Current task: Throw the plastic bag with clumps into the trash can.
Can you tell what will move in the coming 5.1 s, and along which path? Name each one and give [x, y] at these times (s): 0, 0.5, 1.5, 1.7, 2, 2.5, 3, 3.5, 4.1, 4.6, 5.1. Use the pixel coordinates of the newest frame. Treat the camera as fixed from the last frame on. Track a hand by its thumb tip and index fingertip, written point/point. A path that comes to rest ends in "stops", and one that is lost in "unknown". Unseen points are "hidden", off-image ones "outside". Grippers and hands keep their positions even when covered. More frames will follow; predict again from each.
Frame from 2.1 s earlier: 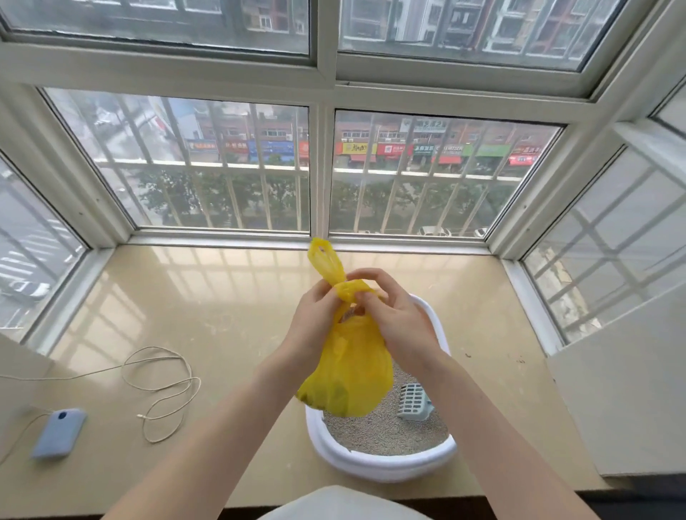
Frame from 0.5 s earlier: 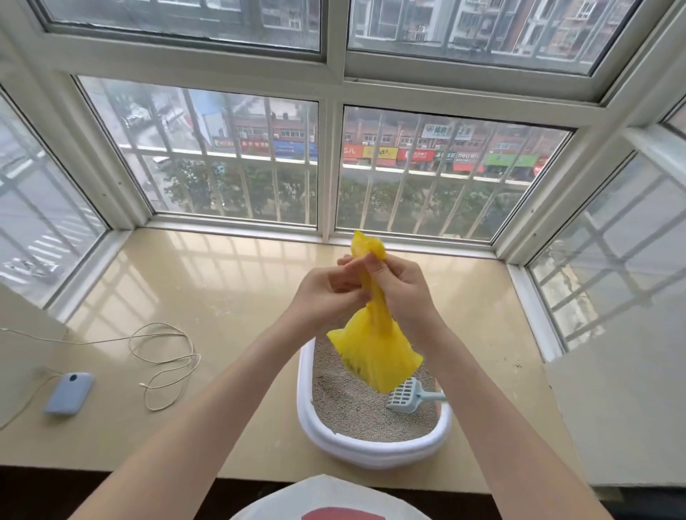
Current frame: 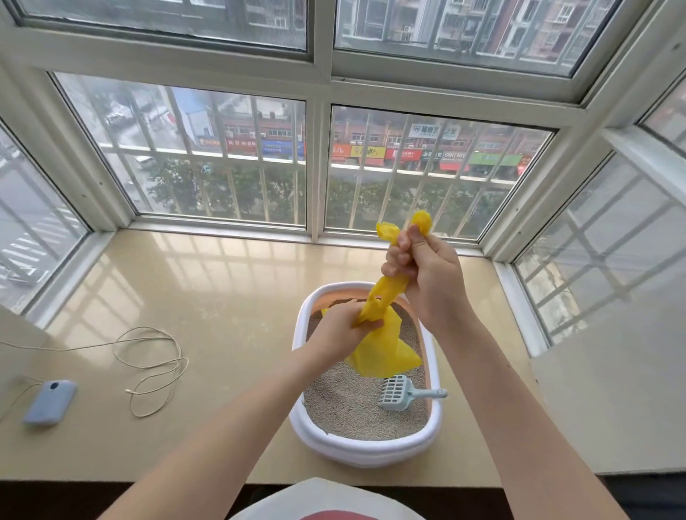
yellow plastic bag: [382, 343] [376, 333] [426, 358] [444, 384] [513, 461] outside outside outside hidden hidden hidden
left hand: [380, 322]/[374, 326] [367, 307]/[372, 319] [361, 334]/[365, 322] [379, 358]/[393, 342] [426, 389]/[445, 383] [651, 517]/[661, 511] outside outside unknown
right hand: [407, 227]/[403, 248] [389, 305]/[400, 267] [430, 342]/[432, 335] [456, 370]/[459, 364] [535, 451]/[543, 447] outside outside outside unknown

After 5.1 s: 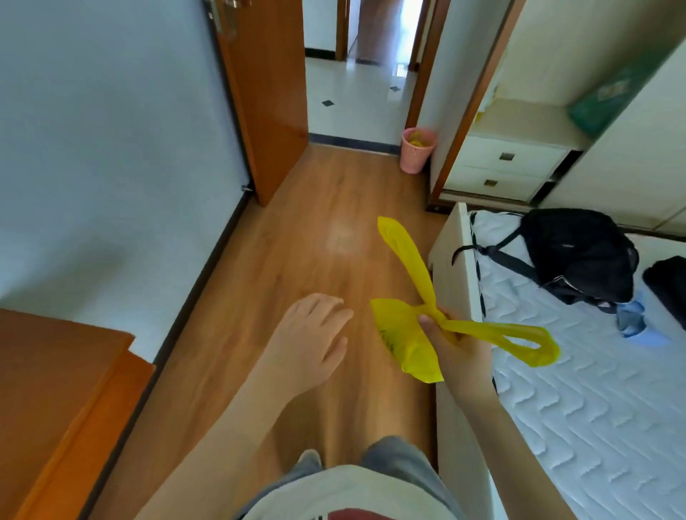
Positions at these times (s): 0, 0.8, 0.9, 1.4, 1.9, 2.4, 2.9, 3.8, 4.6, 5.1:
yellow plastic bag: [409, 335] [441, 147] [438, 139] [426, 75] [436, 51] [445, 42] [429, 91] [415, 135] [413, 146] [416, 139]
left hand: [342, 336]/[347, 314] [392, 134]/[389, 135] [393, 125]/[390, 127] [387, 66]/[388, 68] [404, 46]/[403, 48] [418, 26]/[416, 34] [414, 77]/[416, 77] [416, 129]/[419, 127] [411, 144]/[412, 143] [417, 118]/[419, 119]
right hand: [417, 316]/[422, 321] [445, 137]/[447, 139] [444, 128]/[445, 130] [434, 66]/[436, 68] [444, 43]/[445, 43] [451, 33]/[452, 38] [434, 87]/[436, 90] [417, 136]/[420, 137] [412, 148]/[412, 149] [423, 125]/[422, 126]

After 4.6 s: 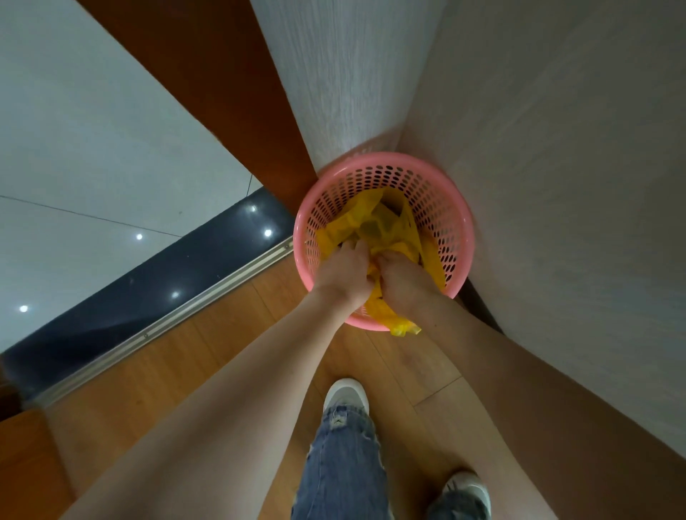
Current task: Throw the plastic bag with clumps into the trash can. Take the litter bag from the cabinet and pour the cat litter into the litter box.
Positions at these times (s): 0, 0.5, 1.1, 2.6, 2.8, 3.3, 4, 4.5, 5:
yellow plastic bag: [375, 257] [386, 267] [386, 267] [386, 267] [386, 267] [386, 267] hidden hidden hidden
left hand: [367, 273]/[365, 255] [366, 254]/[364, 232] unknown
right hand: [379, 276]/[371, 259] [409, 236]/[396, 227] unknown

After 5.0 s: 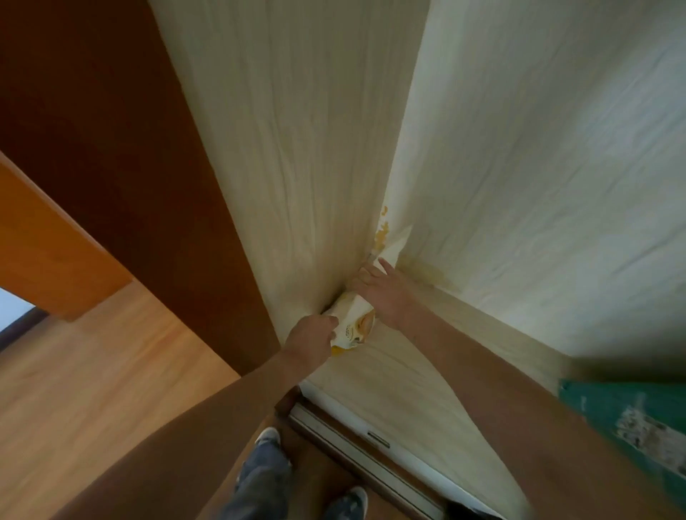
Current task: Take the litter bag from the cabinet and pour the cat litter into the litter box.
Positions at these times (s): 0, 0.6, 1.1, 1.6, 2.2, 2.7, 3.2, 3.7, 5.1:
cream cat litter bag with cartoon print: [356, 311] [374, 359] [379, 370] [370, 368] [376, 368] [367, 377] [367, 410] [290, 472] outside
left hand: [329, 327]/[330, 326] [332, 352]/[336, 361] [342, 347]/[338, 323] [359, 359]/[358, 351] [369, 373]/[364, 335] [340, 394]/[342, 380] [334, 390]/[351, 375] [233, 511]/[249, 464] outside
right hand: [376, 304]/[352, 281] [411, 365]/[411, 356] [406, 350]/[413, 359] [385, 364]/[394, 344] [382, 369]/[383, 339] [376, 410]/[385, 394] [414, 402]/[381, 378] [316, 459]/[299, 443] outside

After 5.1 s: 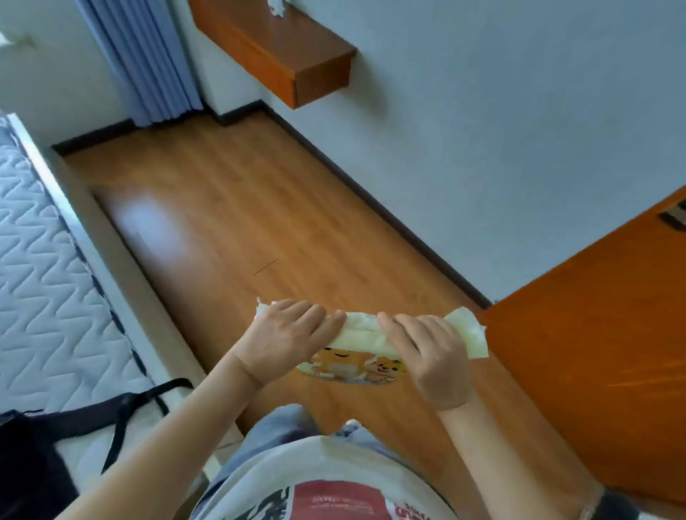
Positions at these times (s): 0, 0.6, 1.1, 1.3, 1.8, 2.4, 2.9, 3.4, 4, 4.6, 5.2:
cream cat litter bag with cartoon print: [356, 350] [280, 193] [202, 86] [187, 69] [117, 14] outside outside outside outside outside outside
left hand: [323, 318]/[336, 312] [246, 174]/[257, 162] [166, 70]/[179, 72] [155, 66]/[161, 53] [81, 9]/[87, 2] outside outside outside outside outside outside
right hand: [394, 318]/[386, 311] [298, 174]/[292, 155] [222, 79]/[207, 55] [202, 62]/[185, 38] [121, 1]/outside outside outside outside outside outside outside

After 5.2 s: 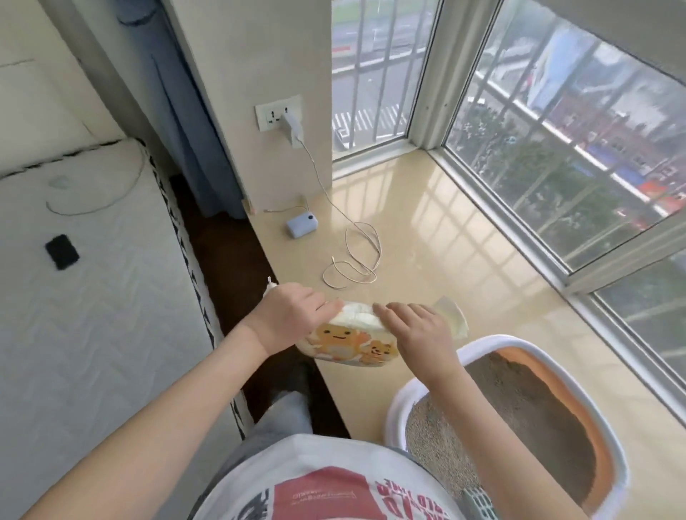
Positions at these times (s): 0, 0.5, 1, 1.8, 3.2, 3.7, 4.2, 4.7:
cream cat litter bag with cartoon print: [352, 335] [360, 291] [361, 292] [356, 293] [351, 269] [358, 273] [336, 266] [338, 268]
left hand: [304, 301]/[330, 306] [319, 257]/[344, 270] [362, 257]/[372, 255] [355, 259]/[355, 247] [314, 241]/[310, 229] [330, 223]/[321, 219] [327, 222]/[332, 217] [316, 251]/[335, 233]
right hand: [408, 319]/[379, 304] [401, 313]/[391, 292] [401, 304]/[404, 283] [407, 292]/[409, 290] [353, 310]/[384, 284] [432, 348]/[419, 336] [311, 233]/[346, 201] [343, 220]/[338, 223]

